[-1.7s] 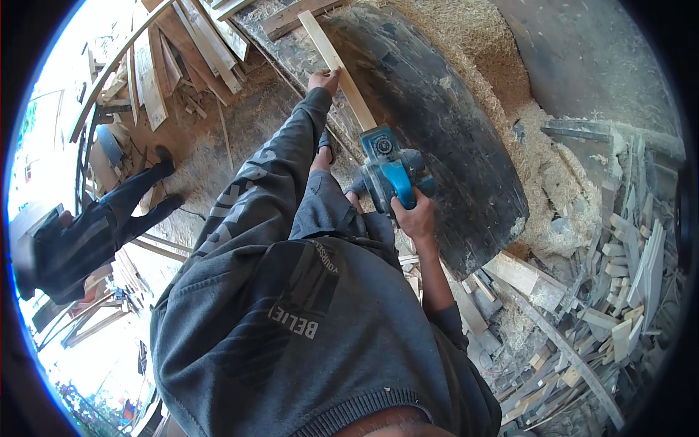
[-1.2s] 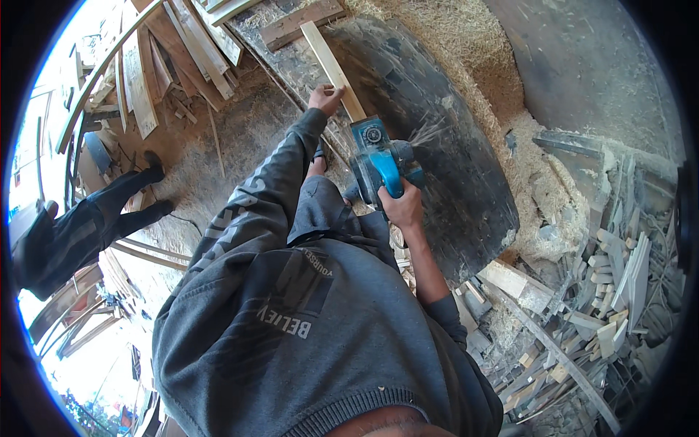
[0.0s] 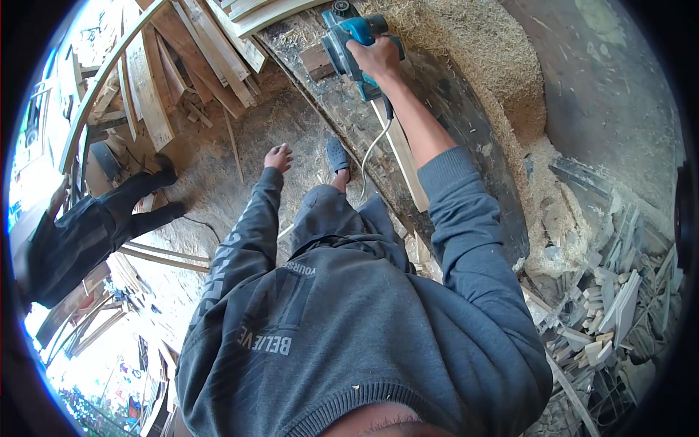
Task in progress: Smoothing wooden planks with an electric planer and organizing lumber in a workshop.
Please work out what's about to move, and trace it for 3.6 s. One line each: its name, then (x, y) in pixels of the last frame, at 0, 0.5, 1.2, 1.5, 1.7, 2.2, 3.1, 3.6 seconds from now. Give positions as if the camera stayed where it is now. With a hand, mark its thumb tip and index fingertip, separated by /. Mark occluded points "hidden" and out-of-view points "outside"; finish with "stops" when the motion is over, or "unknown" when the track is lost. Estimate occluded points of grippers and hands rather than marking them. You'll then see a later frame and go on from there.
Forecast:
blue electric planer: (358, 46) (459, 214) (439, 244) (425, 230) (422, 219) (411, 176) (373, 51) (459, 216)
short pale wooden plank: (398, 142) (421, 201) (439, 220) (425, 183) (418, 163) (396, 114) (397, 122) (402, 136)
left hand: (285, 142)/(287, 144) (402, 125)/(372, 107) (399, 150)/(394, 121) (386, 126)/(378, 97) (383, 109)/(371, 80) (357, 74)/(349, 50) (304, 139)/(300, 133) (401, 116)/(360, 104)
right hand: (351, 45)/(360, 53) (462, 231)/(463, 226) (438, 264)/(442, 260) (424, 252)/(429, 249) (422, 243)/(426, 241) (413, 204)/(417, 205) (365, 53)/(372, 58) (457, 237)/(459, 231)

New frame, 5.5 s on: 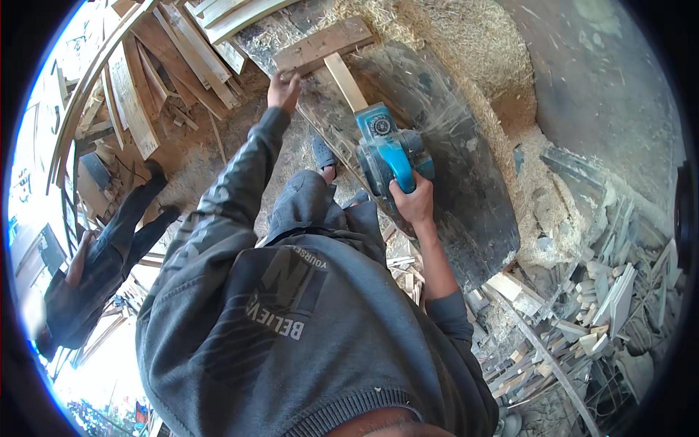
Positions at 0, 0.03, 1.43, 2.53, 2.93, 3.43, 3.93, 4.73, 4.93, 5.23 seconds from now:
blue electric planer: (390, 153) (385, 147) (449, 233) (463, 245) (462, 248) (463, 258) stops
short pale wooden plank: (356, 103) (356, 103) (356, 103) (334, 118) (375, 100) (353, 44) (384, 125) (379, 139) stops
short pale wooden plank: (249, 15) (249, 15) (249, 15) (249, 15) (249, 15) (249, 15) (249, 15) outside outside outside
short pale wooden plank: (226, 10) (226, 10) (226, 10) (226, 10) (226, 10) (226, 10) (226, 10) outside outside outside
left hand: (293, 77)/(279, 71) (293, 85)/(281, 78) (329, 143)/(327, 145) (342, 151)/(338, 161) (356, 142)/(350, 146) (289, 68)/(296, 64) (273, 31)/outside (257, 14)/outside (258, 15)/outside (253, 24)/outside
right hand: (391, 181)/(397, 181) (389, 174)/(396, 175) (477, 241)/(458, 231) (486, 256)/(476, 244) (486, 263)/(483, 254) (350, 94)/(370, 88) (363, 115)/(377, 124) (359, 129)/(372, 141) stops

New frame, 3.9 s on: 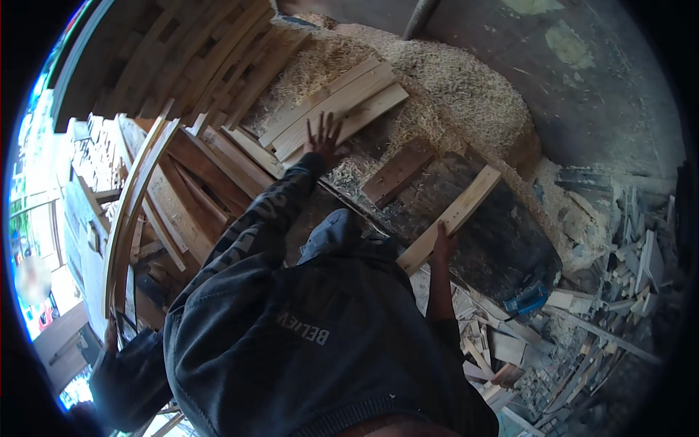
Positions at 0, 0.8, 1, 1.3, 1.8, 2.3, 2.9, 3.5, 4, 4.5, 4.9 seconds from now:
short pale wooden plank: (451, 219) (447, 229) (448, 229) (449, 229) (437, 208) (358, 135) (388, 154) (450, 260) (427, 344) (364, 382) (383, 390)
short pale wooden plank: (352, 121) (353, 116) (353, 116) (352, 119) (355, 125) (350, 129) (380, 149) (441, 291) (430, 387) (386, 412) (404, 415)
short pale wooden plank: (337, 105) (343, 105) (346, 104) (344, 108) (346, 114) (339, 122) (365, 146) (429, 300) (422, 389) (386, 406) (408, 412)
short pale wooden plank: (328, 98) (335, 96) (338, 95) (337, 100) (339, 105) (332, 114) (349, 144) (413, 279) (411, 375) (384, 397) (408, 403)
short pale wooden plank: (320, 94) (327, 90) (331, 90) (331, 92) (331, 97) (326, 104) (337, 141) (400, 293) (408, 381) (388, 398) (415, 403)
left hand: (348, 155)/(343, 120) (330, 140)/(314, 98) (332, 141)/(317, 98) (326, 149)/(319, 104) (342, 152)/(320, 110) (319, 123)/(314, 120) (329, 142)/(347, 152) (405, 288)/(403, 274) (405, 380)/(405, 363) (384, 404)/(377, 391) (413, 408)/(404, 399)
right hand: (441, 220)/(449, 221) (437, 228)/(444, 233) (437, 228)/(445, 233) (437, 228)/(445, 233) (427, 210)/(435, 213) (348, 146)/(357, 142) (382, 168)/(379, 163) (453, 278)/(439, 276) (438, 361)/(432, 354) (382, 385)/(381, 373) (398, 387)/(393, 378)

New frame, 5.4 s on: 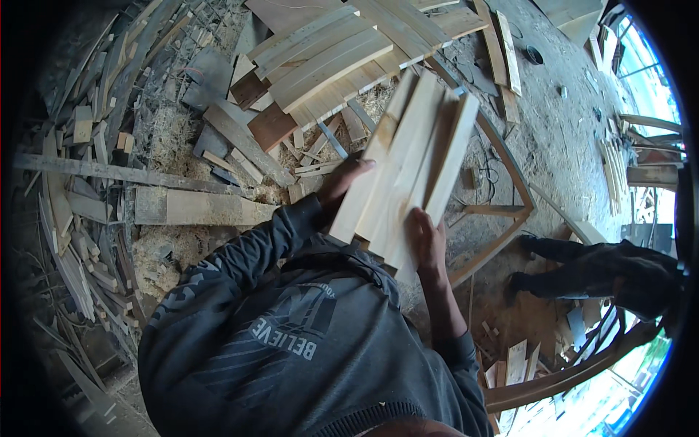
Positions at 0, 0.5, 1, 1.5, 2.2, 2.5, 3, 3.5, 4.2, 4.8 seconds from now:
short pale wooden plank: (442, 180) (337, 46) (355, 71) (350, 78) (352, 54) stops
short pale wooden plank: (424, 177) (326, 53) (329, 61) (333, 63) (333, 55) (363, 55) (407, 23) (370, 21) (378, 30) (371, 21)
short pale wooden plank: (407, 173) (314, 38) (318, 47) (320, 46) (324, 41) stops
short pale wooden plank: (393, 162) (305, 48) (310, 52) (309, 53) (310, 55) (313, 52) (326, 53) (315, 56) (315, 56) (310, 52)
short pale wooden plank: (374, 155) (292, 46) (298, 50) (299, 51) (299, 52) (302, 50) (313, 50) (301, 56) stops
left hand: (371, 164)/(380, 166) (284, 53)/(292, 58) (300, 55)/(282, 57) (299, 61)/(282, 61) (301, 63)/(281, 62) (302, 61)/(285, 63) (306, 61)/(292, 59) (261, 78)/(259, 85) (253, 75)/(257, 84) (292, 70)/(279, 75)
right hand: (417, 210)/(420, 203) (320, 62)/(335, 62) (342, 98)/(365, 94) (327, 104)/(356, 97) (315, 65)/(340, 58) (360, 66)/(370, 58) (423, 31)/(422, 25) (375, 30)/(381, 23) (387, 28)/(389, 24) (366, 32)/(383, 21)

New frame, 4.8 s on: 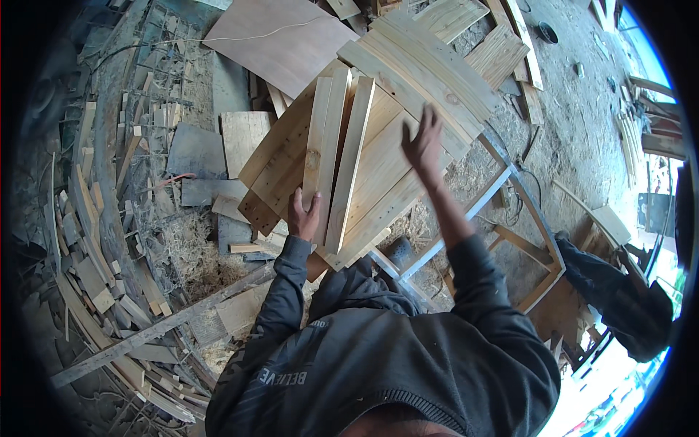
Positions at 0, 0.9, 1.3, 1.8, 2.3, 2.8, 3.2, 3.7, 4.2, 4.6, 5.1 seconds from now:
short pale wooden plank: (349, 164) (430, 37) (449, 41) (449, 41) (449, 41) (449, 41) (449, 41) (449, 41) (449, 41) (449, 41) hidden
short pale wooden plank: (331, 151) (341, 164) (349, 164) (418, 50) (428, 59) (433, 65) (433, 65) (433, 65) (433, 65) (433, 65) hidden
short pale wooden plank: (315, 156) (347, 218) (353, 210) (338, 176) (339, 176) (373, 68) (464, 13) (443, 45) (430, 44) (456, 58) hidden
left hand: (318, 194)/(299, 188) (332, 185)/(349, 180) (340, 186)/(353, 182) (333, 185)/(353, 186) (333, 182)/(354, 184) (357, 90)/(370, 85) (431, 122)/(424, 92) (432, 147)/(434, 117) (427, 146)/(429, 117) (418, 144)/(424, 121) (398, 108)/(391, 89)
right hand: (406, 122)/(428, 103) (445, 72)/(441, 45) (416, 93)/(428, 71) (439, 89)/(439, 64) (431, 62)/(432, 53) (432, 95)/(442, 83) (472, 36)/(481, 28) (442, 60)/(447, 53) (427, 45)/(446, 42) (404, 78)/(411, 72) (447, 356)/(449, 353)

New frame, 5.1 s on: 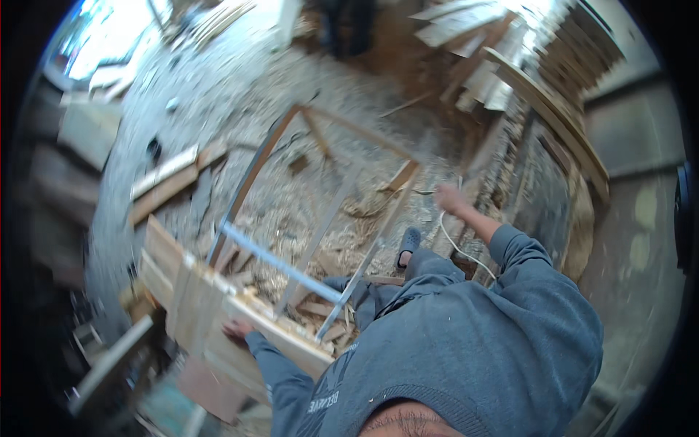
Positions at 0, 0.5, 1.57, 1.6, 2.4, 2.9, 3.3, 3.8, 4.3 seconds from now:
blue electric planer: hidden (499, 298) (493, 317) (492, 319) (505, 309) (527, 301) (527, 301) (527, 301) (518, 309)
long curved wooden plank: (552, 113) (552, 113) (555, 149) (557, 153) (553, 225) (539, 250) (527, 220) (529, 217) (522, 235)
left hand: (228, 316)/(219, 321) (478, 168)/(477, 157) (526, 126)/(521, 139) (526, 136)/(521, 152) (531, 246)/(526, 248) (541, 247)/(534, 247) (524, 230)/(517, 229) (528, 216)/(519, 222) (538, 218)/(538, 198)
right hand: (436, 193)/(435, 190) (516, 242)/(521, 238) (501, 326)/(499, 347) (501, 327)/(496, 347) (516, 311)/(519, 332) (497, 309)/(504, 305) (477, 304)/(483, 301) (487, 287)/(492, 286) (516, 304)/(517, 318)

